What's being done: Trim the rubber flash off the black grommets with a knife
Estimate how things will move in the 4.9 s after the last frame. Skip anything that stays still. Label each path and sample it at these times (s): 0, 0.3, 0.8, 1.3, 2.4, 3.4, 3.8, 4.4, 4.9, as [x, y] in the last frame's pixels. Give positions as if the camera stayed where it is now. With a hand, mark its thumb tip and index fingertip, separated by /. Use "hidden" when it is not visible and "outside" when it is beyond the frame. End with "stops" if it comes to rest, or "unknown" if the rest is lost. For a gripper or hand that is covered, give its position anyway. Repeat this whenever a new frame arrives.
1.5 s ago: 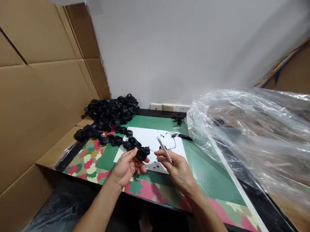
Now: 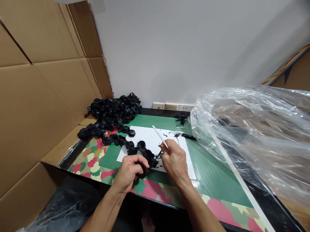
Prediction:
white-handled trimming knife: [162, 139] [164, 148] [172, 145] [149, 154] [159, 140] [149, 158] [174, 141] [156, 158] [189, 144]
black ribbed rubber grommet: [142, 169] [136, 159] [139, 158] [141, 158] [130, 160] [147, 162] [148, 162] [150, 163] [148, 158]
left hand: [142, 170]/[147, 166] [139, 157]/[138, 153] [143, 156]/[140, 152] [144, 158]/[143, 155] [136, 158]/[131, 154] [152, 162]/[151, 158] [153, 163]/[151, 161] [155, 165]/[152, 159] [147, 155]/[146, 151]
right hand: [164, 146]/[163, 151] [161, 153]/[159, 154] [162, 146]/[153, 148] [150, 157]/[149, 162] [154, 145]/[150, 145] [157, 163]/[154, 165] [176, 149]/[176, 152] [159, 161]/[156, 166] [185, 145]/[182, 156]

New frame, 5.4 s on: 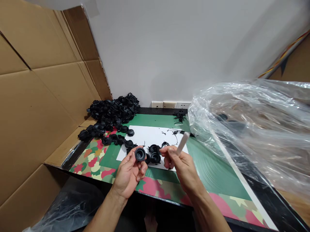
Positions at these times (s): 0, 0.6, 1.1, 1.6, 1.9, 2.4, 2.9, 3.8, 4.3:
white-handled trimming knife: [180, 148] [145, 180] [166, 148] [131, 162] [132, 166] [151, 156] [168, 146] [133, 154] [153, 142]
black ribbed rubber grommet: [140, 155] [129, 145] [132, 152] [136, 155] [138, 159] [134, 159] [134, 160] [143, 151] [143, 152]
left hand: [138, 151]/[141, 147] [130, 143]/[130, 142] [128, 146]/[138, 150] [136, 149]/[138, 159] [139, 150]/[141, 159] [132, 149]/[138, 156] [132, 149]/[140, 159] [147, 143]/[144, 156] [145, 146]/[143, 150]
right hand: [169, 147]/[159, 152] [155, 175]/[151, 179] [163, 149]/[160, 150] [141, 150]/[138, 154] [143, 156]/[141, 160] unknown

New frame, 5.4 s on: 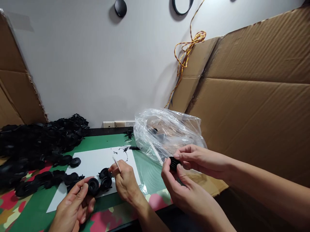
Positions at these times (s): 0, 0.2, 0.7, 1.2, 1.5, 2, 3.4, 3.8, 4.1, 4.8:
white-handled trimming knife: [118, 166] [120, 169] [121, 181] [112, 177] [107, 184] [109, 183] [104, 185] [100, 184] [99, 183] [102, 180]
black ribbed rubber grommet: [93, 186] [89, 187] [84, 200] [88, 200] [89, 201] [88, 201] [85, 202] [82, 205] [82, 205] [87, 201]
left hand: [89, 184]/[91, 180] [89, 188]/[89, 181] [78, 203]/[86, 190] [92, 205]/[83, 189] [92, 206]/[87, 196] [88, 206]/[82, 196] [85, 206]/[79, 190] [86, 211]/[85, 194] [84, 212]/[81, 199] [89, 209]/[86, 196]
right hand: [113, 164]/[105, 174] [115, 163]/[106, 176] [117, 173]/[110, 194] [102, 183]/[102, 196] [90, 200]/[95, 205] [91, 196]/[97, 202] [91, 198]/[95, 202] [86, 197]/[93, 203] [85, 196]/[92, 203] [89, 190]/[96, 199]

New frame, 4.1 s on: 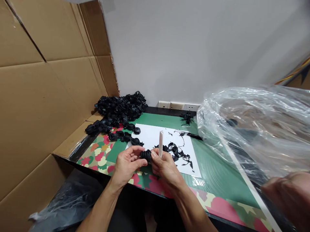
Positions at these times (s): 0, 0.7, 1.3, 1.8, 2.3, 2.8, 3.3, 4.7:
white-handled trimming knife: [160, 146] [162, 144] [161, 148] [169, 145] [163, 147] [161, 146] [160, 147] [172, 160]
black ribbed rubber grommet: [146, 155] [150, 154] [146, 153] [152, 151] [146, 154] [145, 154] [145, 154] [135, 149]
left hand: [148, 161]/[144, 151] [152, 161]/[148, 151] [146, 152]/[141, 153] [137, 146]/[136, 151] [142, 154]/[144, 149] [136, 153]/[141, 152] [135, 154]/[139, 153] [134, 147]/[132, 151]
right hand: [151, 150]/[153, 158] [153, 147]/[156, 157] [147, 151]/[150, 158] [155, 148]/[159, 156] [149, 149]/[153, 158] [149, 149]/[153, 157] [148, 149]/[153, 157] [175, 145]/[159, 157]

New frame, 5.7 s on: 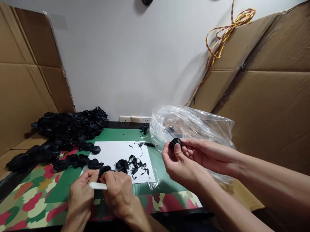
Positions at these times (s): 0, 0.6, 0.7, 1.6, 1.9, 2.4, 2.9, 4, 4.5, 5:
white-handled trimming knife: hidden [134, 172] [133, 172] [102, 181] [110, 173] [127, 166] [129, 168] [120, 173] [142, 157] hidden
black ribbed rubber grommet: [105, 172] [90, 183] [90, 184] [95, 184] [96, 184] [91, 184] [91, 181] [98, 184] [131, 159] hidden
left hand: [104, 169]/[99, 176] [90, 175]/[95, 172] [89, 176]/[95, 173] [94, 178]/[100, 175] [93, 178]/[98, 175] [89, 175]/[97, 173] [90, 175]/[95, 172] [97, 171]/[95, 184] [110, 172]/[106, 168] [111, 180]/[111, 176]

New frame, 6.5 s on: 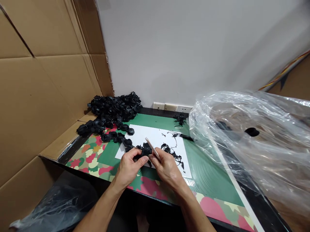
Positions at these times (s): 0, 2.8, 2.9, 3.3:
white-handled trimming knife: [154, 150] hidden [261, 180] [159, 151]
black ribbed rubber grommet: [139, 157] [137, 156] [137, 157] [146, 156]

